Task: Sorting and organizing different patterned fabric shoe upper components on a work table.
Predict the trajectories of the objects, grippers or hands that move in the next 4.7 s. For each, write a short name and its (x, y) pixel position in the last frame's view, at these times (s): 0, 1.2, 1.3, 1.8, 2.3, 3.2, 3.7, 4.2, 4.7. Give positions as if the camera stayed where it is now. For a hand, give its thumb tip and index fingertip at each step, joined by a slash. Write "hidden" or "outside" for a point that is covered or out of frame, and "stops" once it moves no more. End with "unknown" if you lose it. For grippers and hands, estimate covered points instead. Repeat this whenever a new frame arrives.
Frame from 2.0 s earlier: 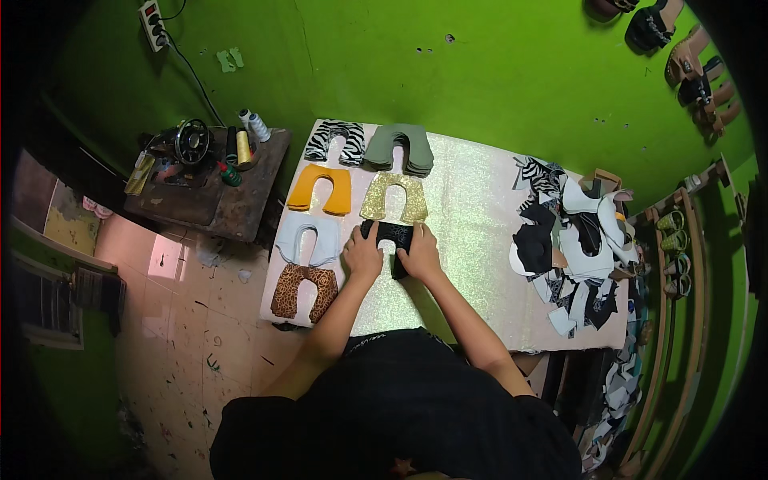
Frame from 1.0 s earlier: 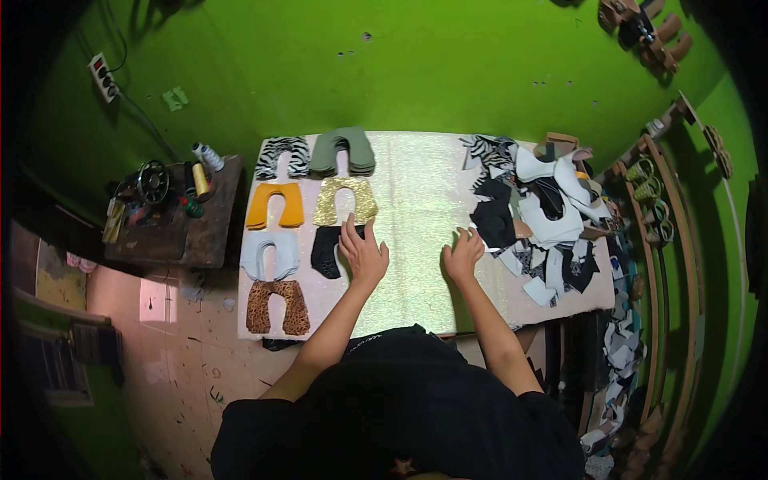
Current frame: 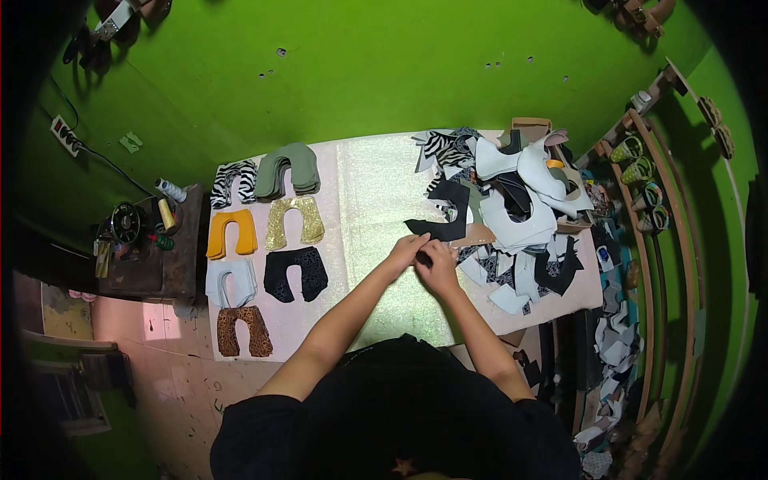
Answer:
black patterned fabric uppers: (437, 230) (388, 258) (384, 261) (373, 272) (355, 260) (330, 289) (288, 282) (270, 299) (271, 304)
small white fabric piece: hidden hidden hidden (383, 297) (422, 260) (440, 239) stops
left hand: (425, 236)/(430, 244) (388, 232)/(405, 240) (389, 237)/(405, 246) (362, 244)/(375, 245) (344, 227)/(356, 231) (335, 284)/(341, 295) (270, 288)/(301, 280) (267, 278)/(299, 285) (269, 285)/(297, 281)
right hand: (418, 261)/(421, 251) (399, 255)/(394, 239) (391, 264)/(386, 245) (385, 287)/(409, 257) (418, 266)/(427, 253) (343, 268)/(341, 270) (318, 253)/(319, 252) (307, 288)/(282, 270) (299, 290)/(294, 272)

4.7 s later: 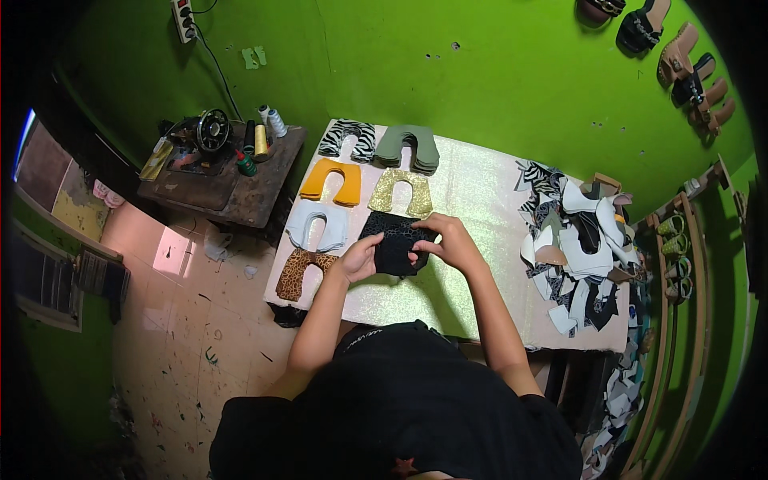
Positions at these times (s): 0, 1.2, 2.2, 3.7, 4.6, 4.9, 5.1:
black patterned fabric uppers: (397, 247) (394, 233) (394, 225) (384, 225) stops
left hand: (384, 234)/(409, 241) (379, 237)/(391, 245) (384, 253)/(388, 227) (566, 222)/(560, 217) (584, 221)/(581, 215) (585, 221)/(585, 210) (584, 221)/(584, 209)
right hand: (416, 247)/(417, 229) (414, 240)/(406, 242) (397, 256)/(412, 227) (590, 234)/(603, 223) stops

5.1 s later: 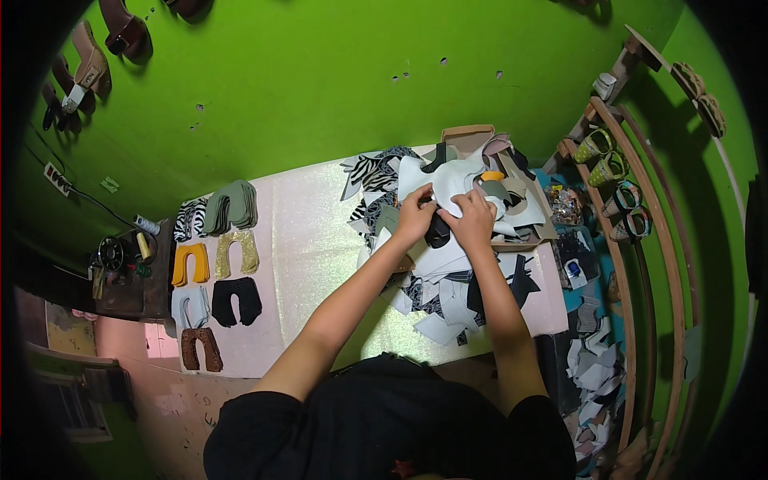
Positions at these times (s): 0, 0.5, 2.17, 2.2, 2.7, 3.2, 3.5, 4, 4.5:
dusty pink fabric uppers: (451, 182) (454, 179) (296, 309) (293, 310) (232, 326) (217, 322) (223, 300) (239, 313) (239, 317)
left hand: (432, 202)/(432, 185) (434, 201)/(436, 193) (285, 263)/(343, 279) (280, 263)/(338, 281) (230, 277)/(279, 297) (220, 279)/(262, 297) (233, 281)/(263, 275) (254, 287)/(279, 285) (258, 290)/(290, 306)
right hand: (444, 211)/(455, 201) (454, 203)/(460, 198) (321, 266)/(305, 251) (315, 271)/(299, 257) (251, 291)/(247, 286) (241, 291)/(242, 285) (260, 291)/(264, 289) (257, 285)/(259, 281) (254, 278)/(256, 273)

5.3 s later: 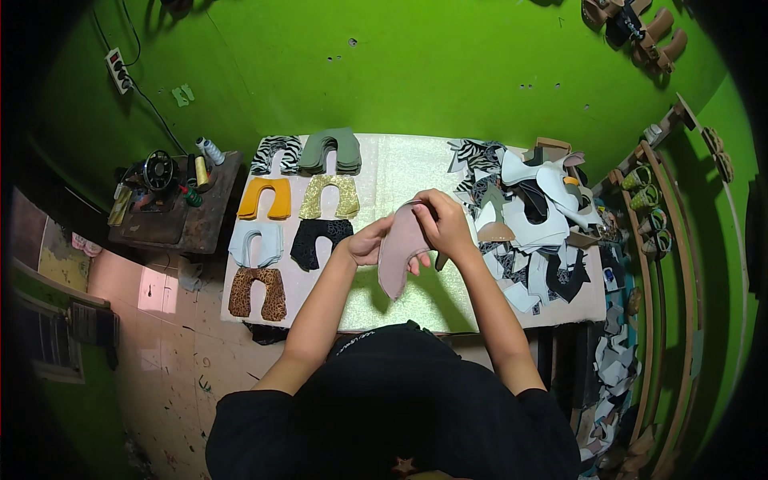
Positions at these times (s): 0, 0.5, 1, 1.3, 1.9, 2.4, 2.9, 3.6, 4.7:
dusty pink fabric uppers: (404, 238) (392, 232) (333, 286) (330, 290) (327, 289) (329, 286) (318, 290) stops
left hand: (389, 211)/(428, 236) (381, 248)/(396, 256) (314, 296)/(315, 292) (309, 300)/(308, 296) (304, 300)/(302, 291) (329, 305)/(323, 286) (381, 276)/(375, 267) (504, 246)/(502, 236) (535, 206)/(535, 192)
right hand: (417, 206)/(419, 200) (408, 230)/(409, 226) (356, 289)/(361, 292) (358, 295)/(362, 295) (359, 296)/(362, 295) (344, 312)/(339, 288) (417, 281)/(415, 271) (550, 216)/(555, 205) (559, 194)/(559, 191)

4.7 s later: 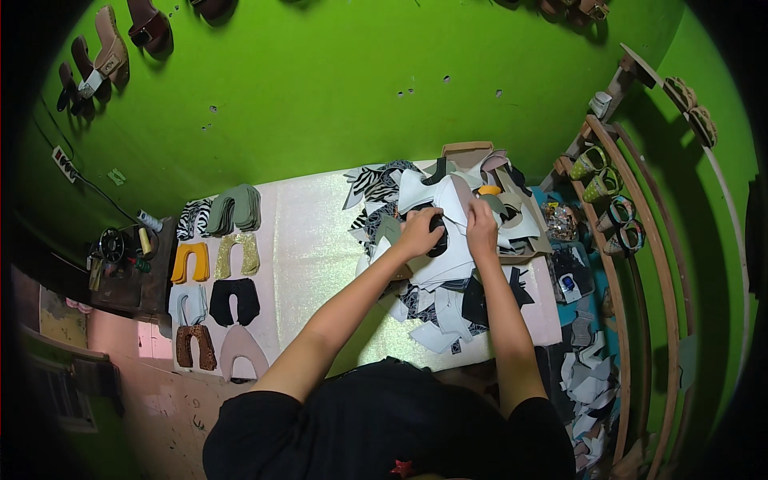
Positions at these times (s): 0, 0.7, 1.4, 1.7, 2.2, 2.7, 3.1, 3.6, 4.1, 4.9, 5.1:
dusty pink fabric uppers: (457, 196) (477, 184) (399, 228) (355, 255) (313, 283) (293, 303) (275, 302) (278, 316) (281, 314) (276, 319) (273, 322)
left hand: (441, 231)/(442, 214) (446, 235)/(445, 213) (409, 255)/(375, 193) (365, 281)/(330, 220) (323, 297)/(303, 262) (274, 292)/(295, 292) (271, 293)/(285, 291) (278, 303)/(281, 283) (277, 305)/(291, 293) (270, 315)/(283, 299) (270, 317)/(276, 304)
right hand: (471, 211)/(470, 207) (483, 199)/(483, 198) (424, 214)/(424, 212) (377, 238)/(378, 235) (333, 269)/(335, 269) (323, 283)/(328, 282) (306, 289)/(312, 287) (290, 303)/(292, 304) (304, 286)/(308, 285) (303, 289)/(307, 286) (293, 299)/(299, 295)

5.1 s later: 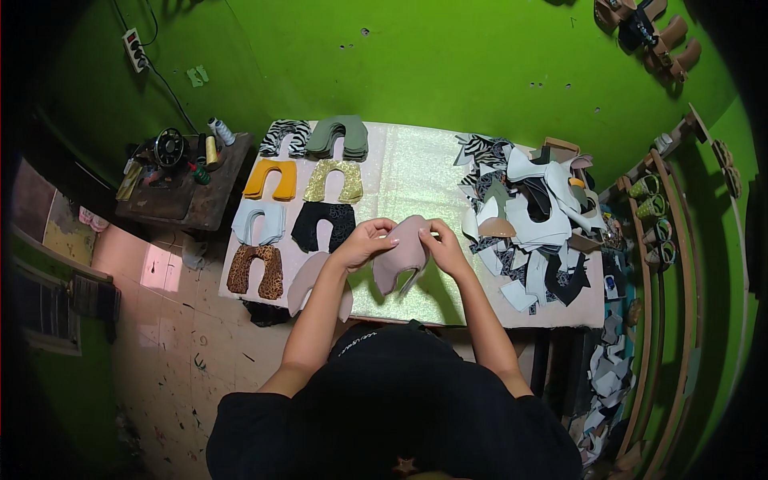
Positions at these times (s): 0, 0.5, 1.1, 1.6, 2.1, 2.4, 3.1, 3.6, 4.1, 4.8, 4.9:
dusty pink fabric uppers: (404, 245) (376, 249) (330, 260) (325, 275) (327, 272) (326, 271) (326, 270) (312, 275) stops
left hand: (395, 242)/(400, 231) (368, 268)/(386, 258) (308, 273)/(315, 268) (303, 285)/(301, 280) (305, 281)/(303, 275) (301, 281)/(301, 275) (302, 278)/(302, 273) (355, 258)/(349, 251) (489, 234)/(482, 225) (536, 198)/(533, 190) (539, 194)/(537, 187)
right hand: (419, 229)/(420, 228) (386, 243)/(389, 238) (352, 263)/(356, 260) (345, 280)/(351, 275) (348, 276)/(355, 274) (346, 276)/(354, 274) (347, 279)/(360, 278) (429, 256)/(434, 260) (547, 207)/(554, 198) (558, 192)/(561, 188) (561, 190)/(562, 187)

